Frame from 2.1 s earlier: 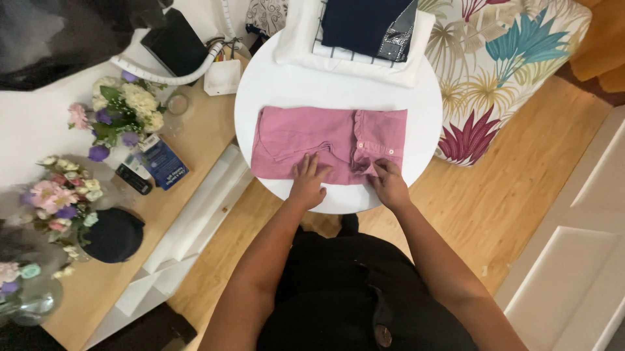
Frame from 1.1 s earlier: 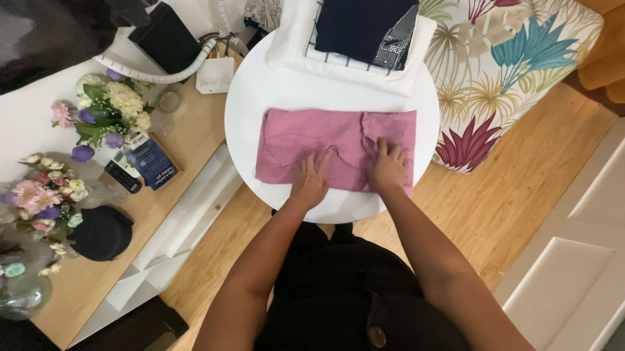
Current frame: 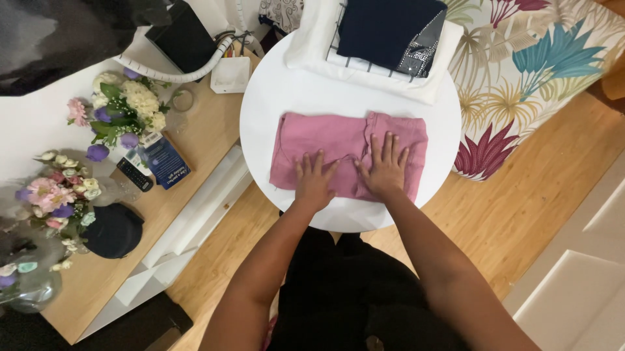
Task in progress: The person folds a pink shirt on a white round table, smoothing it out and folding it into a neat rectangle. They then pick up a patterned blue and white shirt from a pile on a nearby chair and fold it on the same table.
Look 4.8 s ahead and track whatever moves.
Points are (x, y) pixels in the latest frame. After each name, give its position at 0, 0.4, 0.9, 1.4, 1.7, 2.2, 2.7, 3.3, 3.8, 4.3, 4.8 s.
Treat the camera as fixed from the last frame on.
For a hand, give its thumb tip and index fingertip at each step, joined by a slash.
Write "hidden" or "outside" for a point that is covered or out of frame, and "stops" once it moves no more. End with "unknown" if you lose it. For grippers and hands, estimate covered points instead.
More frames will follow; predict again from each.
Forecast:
pink buttoned shirt: (349, 155) (353, 157) (351, 157) (348, 160) (349, 158) (348, 163) (374, 160) (343, 164) stops
left hand: (336, 196)/(337, 161) (345, 182)/(329, 145) (344, 183)/(328, 144) (343, 183)/(327, 144) (343, 183)/(325, 145) (341, 186)/(324, 147) (340, 174)/(337, 154) (320, 160)/(317, 151) (333, 159)/(324, 136) (341, 164)/(334, 137) (339, 163)/(333, 137)
right hand: (357, 161)/(375, 132) (365, 163)/(379, 137) (378, 161)/(384, 139) (367, 151)/(378, 125) (368, 148)/(379, 124) (402, 174)/(427, 158) (418, 157)/(426, 133) (345, 182)/(346, 157) (344, 163)/(347, 137) stops

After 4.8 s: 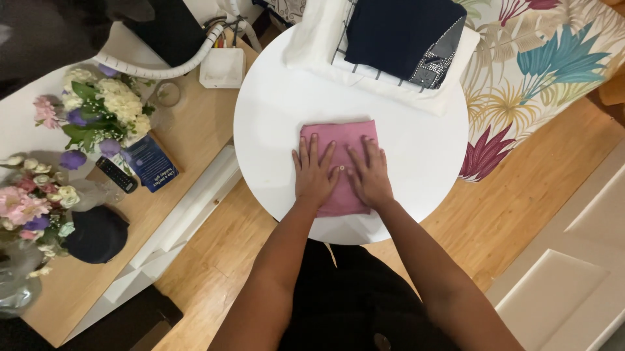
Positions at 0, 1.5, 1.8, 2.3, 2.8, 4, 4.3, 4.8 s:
pink buttoned shirt: (340, 168) (367, 172) (366, 166) (354, 178) (369, 107) outside outside outside
left hand: (338, 169)/(333, 142) (343, 177)/(337, 152) (336, 162)/(314, 143) (323, 148)/(329, 147) (325, 81)/(337, 76) (371, 2)/outside (393, 39)/outside (391, 58)/(391, 10)
right hand: (344, 171)/(346, 147) (370, 189)/(383, 162) (385, 175)/(409, 163) (399, 159)/(387, 160) (430, 109)/(415, 98) (424, 20)/outside (399, 18)/outside (395, 38)/(408, 10)

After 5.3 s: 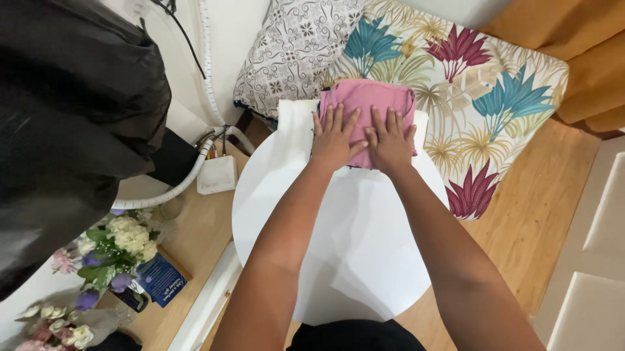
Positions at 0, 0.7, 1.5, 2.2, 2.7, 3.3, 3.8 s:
pink buttoned shirt: (366, 122) (383, 169) stops
left hand: (366, 145)/(356, 109) (369, 236)/(362, 206) (349, 273)/(356, 244) (356, 296)/(375, 271) (397, 326)/(423, 305) outside outside
right hand: (367, 131)/(374, 108) (369, 235)/(377, 198) (349, 279)/(391, 246) (355, 300)/(405, 282) (392, 328)/(450, 322) outside outside

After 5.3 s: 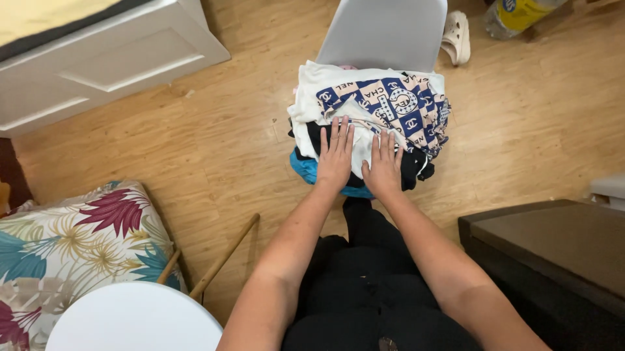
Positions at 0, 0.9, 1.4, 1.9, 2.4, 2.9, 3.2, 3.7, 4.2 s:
blue and cream patterned shirt: (391, 107) (393, 108) (403, 124) (363, 154) (270, 226) outside outside outside outside
left hand: (345, 152)/(350, 123) (370, 144)/(362, 107) (383, 120)/(391, 109) (359, 166)/(343, 142) (244, 253)/(255, 239) outside outside outside outside
right hand: (364, 162)/(379, 135) (376, 137)/(374, 132) (406, 142)/(424, 122) (373, 146)/(358, 139) (310, 255)/(299, 225) (207, 345)/(197, 342) outside (244, 344)/(216, 348) (237, 325)/outside

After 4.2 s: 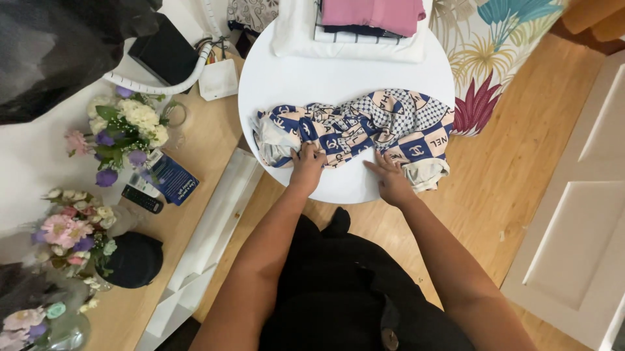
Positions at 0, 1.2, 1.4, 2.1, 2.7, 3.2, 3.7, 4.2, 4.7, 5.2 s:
blue and cream patterned shirt: (361, 132) (359, 119) (355, 116) (355, 109) (355, 103) (349, 114) (352, 119) (355, 126) (381, 68) (364, 97)
left hand: (323, 169)/(325, 161) (301, 95)/(285, 74) (340, 162)/(333, 133) (291, 101)/(275, 82) (298, 116)/(293, 110) (296, 75)/(286, 63) (307, 90)/(306, 87) (308, 99)/(314, 71) (281, 88)/(284, 68) (300, 156)/(307, 130)
right hand: (385, 183)/(364, 162) (446, 117)/(456, 102) (369, 167)/(386, 151) (423, 121)/(436, 106) (404, 124)/(399, 121) (431, 109)/(443, 94) (393, 141)/(407, 129) (439, 115)/(433, 123) (476, 120)/(484, 103) (352, 167)/(355, 143)

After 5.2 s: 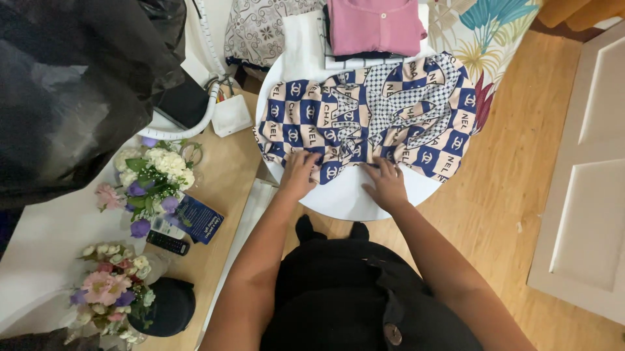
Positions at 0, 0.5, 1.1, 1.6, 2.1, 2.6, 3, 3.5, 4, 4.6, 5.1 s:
blue and cream patterned shirt: (369, 119) (373, 121) (360, 100) (377, 120) (386, 121) (377, 123) (401, 121) (381, 128) (368, 141) (370, 150) (390, 160)
left hand: (314, 181)/(318, 155) (304, 138)/(297, 129) (252, 84)/(244, 70) (288, 123)/(294, 107) (306, 107)/(306, 100) (283, 112)/(288, 111) (344, 152)/(326, 99) (288, 90)/(306, 88) (363, 118)/(369, 112) (408, 179)/(412, 151) (377, 100)/(391, 104)
right hand: (365, 186)/(365, 163) (365, 186)/(372, 169) (461, 115)/(456, 105) (436, 118)/(453, 105) (339, 120)/(338, 110) (422, 105)/(412, 109) (380, 116)/(373, 121) (384, 161)/(388, 143) (363, 165)/(364, 153) (399, 205)/(392, 200) (415, 180)/(428, 170)

